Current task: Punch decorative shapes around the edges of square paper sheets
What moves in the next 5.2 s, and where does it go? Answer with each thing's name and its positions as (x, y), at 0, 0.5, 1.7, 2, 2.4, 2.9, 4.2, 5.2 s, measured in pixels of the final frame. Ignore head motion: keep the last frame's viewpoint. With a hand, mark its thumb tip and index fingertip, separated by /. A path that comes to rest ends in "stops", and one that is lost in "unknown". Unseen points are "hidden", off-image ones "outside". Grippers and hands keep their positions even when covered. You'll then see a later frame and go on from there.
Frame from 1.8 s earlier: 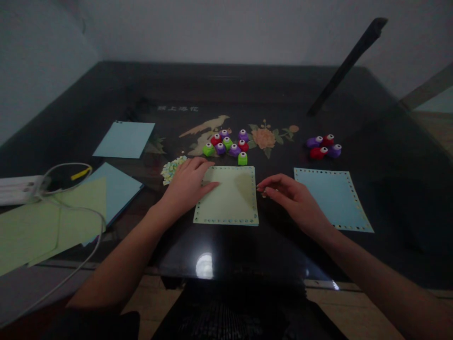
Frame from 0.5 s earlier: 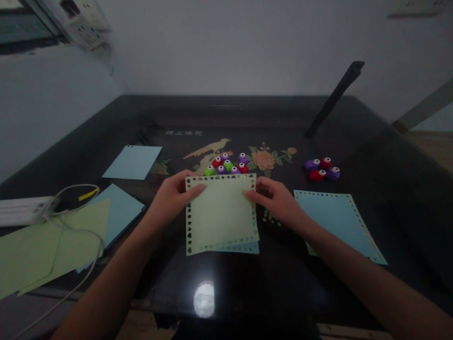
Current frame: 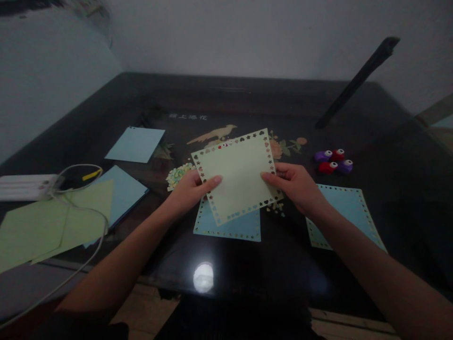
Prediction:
light green paper sheet with punched border: (238, 177) (241, 172) (241, 169) (240, 168) (195, 128) (203, 135) (253, 159) (257, 158)
green craft punch: (248, 170) (248, 170) (248, 170) (248, 170) (248, 170) (249, 168) (286, 208) (283, 211)
left hand: (221, 179)/(221, 183) (230, 200)/(221, 209) (231, 198)/(225, 204) (230, 196)/(223, 206) (205, 159)/(204, 180) (214, 168)/(213, 184) (260, 198)/(255, 216) (261, 202)/(257, 220)
right hand: (261, 175)/(258, 176) (263, 169)/(264, 172) (268, 169)/(270, 175) (269, 168)/(268, 172) (258, 168)/(259, 173) (243, 170)/(250, 164) (287, 213)/(280, 201) (282, 217)/(277, 203)

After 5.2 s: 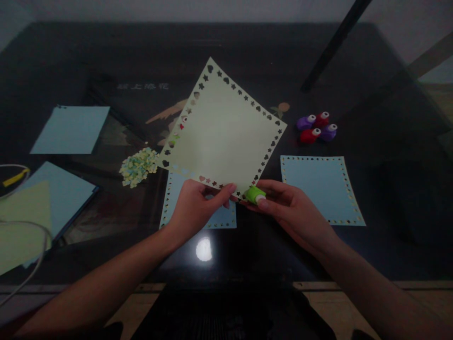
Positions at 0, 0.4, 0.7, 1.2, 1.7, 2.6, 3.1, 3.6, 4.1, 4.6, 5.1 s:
light green paper sheet with punched border: (224, 133) (227, 131) (222, 123) (184, 110) (108, 101) (133, 112) (222, 131) (221, 128) (223, 130) (224, 132) (226, 132)
green craft punch: (256, 195) (255, 196) (260, 192) (265, 184) (234, 144) (219, 150) hidden hidden hidden hidden hidden
purple craft punch: (211, 138) (211, 138) (211, 138) (211, 138) (211, 138) (221, 136) (270, 191) (263, 197) (260, 201) stops
left hand: (233, 187)/(229, 208) (234, 188)/(229, 209) (230, 183)/(226, 205) (196, 169)/(190, 190) (151, 146)/(157, 173) (175, 160)/(175, 184) (234, 182)/(228, 204) (231, 189)/(225, 211) (234, 192)/(228, 215) stops
right hand: (254, 203)/(250, 185) (253, 204)/(250, 188) (261, 197)/(254, 183) (267, 182)/(257, 172) (231, 148)/(231, 142) (213, 145)/(217, 136) (266, 199)/(263, 178) (259, 210)/(257, 185) (253, 215)/(255, 192) (253, 212)/(254, 194) (254, 211)/(254, 192)

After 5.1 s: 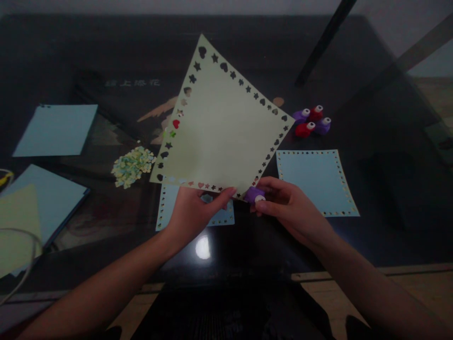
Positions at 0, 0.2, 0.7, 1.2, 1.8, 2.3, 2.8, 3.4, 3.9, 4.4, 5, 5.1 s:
right hand: (251, 206)/(251, 188) (252, 205)/(251, 187) (248, 209)/(249, 191) (256, 194)/(249, 188) (249, 205)/(249, 192) (248, 206)/(248, 193) (248, 203)/(249, 195) (249, 202)/(250, 196) (249, 203)/(251, 198) (249, 204)/(249, 197) stops

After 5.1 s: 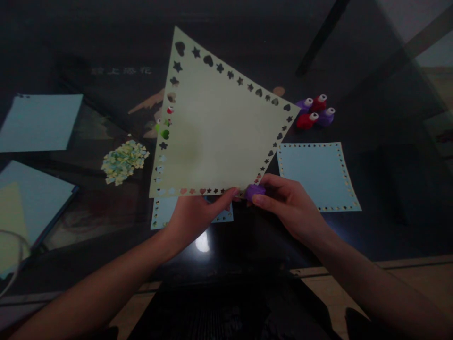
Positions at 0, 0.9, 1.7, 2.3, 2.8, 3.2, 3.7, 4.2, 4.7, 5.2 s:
light green paper sheet with punched border: (217, 127) (203, 113) (197, 119) (198, 117) (199, 108) (190, 104) (208, 114) (238, 132) (269, 153) (306, 139)
purple craft punch: (256, 192) (257, 188) (280, 173) (274, 175) (302, 162) (385, 119) (324, 127) (313, 122) stops
left hand: (234, 189)/(226, 210) (226, 181)/(221, 203) (222, 177)/(217, 201) (221, 176)/(217, 199) (211, 166)/(210, 186) (208, 160)/(204, 178) (214, 165)/(207, 176) (225, 175)/(221, 170) (237, 189)/(234, 182) (247, 165)/(247, 159)
right hand: (250, 199)/(247, 190) (254, 196)/(250, 178) (292, 158)/(261, 169) (279, 169)/(264, 168) (305, 162)/(301, 146) (381, 119)/(367, 110) (319, 133)/(319, 125) (312, 126)/(317, 115) (324, 129)/(303, 138) (331, 137)/(327, 135)

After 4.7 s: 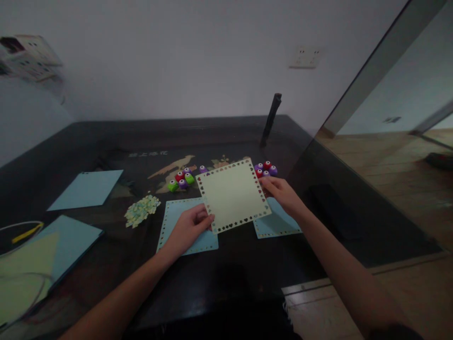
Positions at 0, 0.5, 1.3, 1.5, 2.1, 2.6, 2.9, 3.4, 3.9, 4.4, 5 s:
light green paper sheet with punched border: (234, 195) (245, 187) (276, 211) (275, 212) (263, 212) stops
light blue paper sheet with punched border: (188, 225) (188, 225) (188, 225) (188, 225) (188, 225) (188, 225) (188, 225) (188, 225) (189, 210) (207, 197) (229, 191)
left hand: (217, 217)/(217, 216) (221, 201)/(221, 199) (257, 221)/(261, 214) (257, 221)/(261, 214) (196, 198)/(202, 193) (173, 211)/(177, 201) (176, 214)/(177, 199) (174, 214)/(175, 206) (165, 200)/(160, 198) (183, 215)/(182, 223) (200, 204)/(195, 215)
right hand: (260, 180)/(256, 185) (264, 184)/(265, 183) (287, 202)/(289, 193) (286, 202)/(289, 193) (285, 195)/(285, 192) (215, 206)/(214, 200) (211, 209)/(211, 196) (212, 209)/(210, 201) (203, 212)/(205, 205) (215, 209)/(217, 206) (232, 209)/(230, 196)

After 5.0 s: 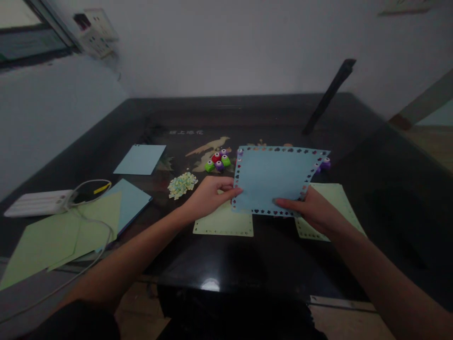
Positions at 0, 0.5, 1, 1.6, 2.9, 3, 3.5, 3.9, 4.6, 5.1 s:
light blue paper sheet with punched border: (275, 180) (320, 155) (316, 158) (326, 160) (316, 169) stops
green craft punch: (244, 173) (244, 173) (246, 171) (261, 195) stops
left hand: (242, 190)/(235, 200) (245, 169)/(237, 168) (252, 175)/(245, 171) (269, 197)/(265, 186) (270, 202)/(264, 192) (268, 199)/(264, 192) (264, 191)/(263, 193) (267, 196)/(264, 193) stops
right hand: (276, 201)/(273, 186) (305, 178)/(308, 167) (302, 180)/(304, 167) (305, 184)/(310, 174) (297, 195)/(300, 194) stops

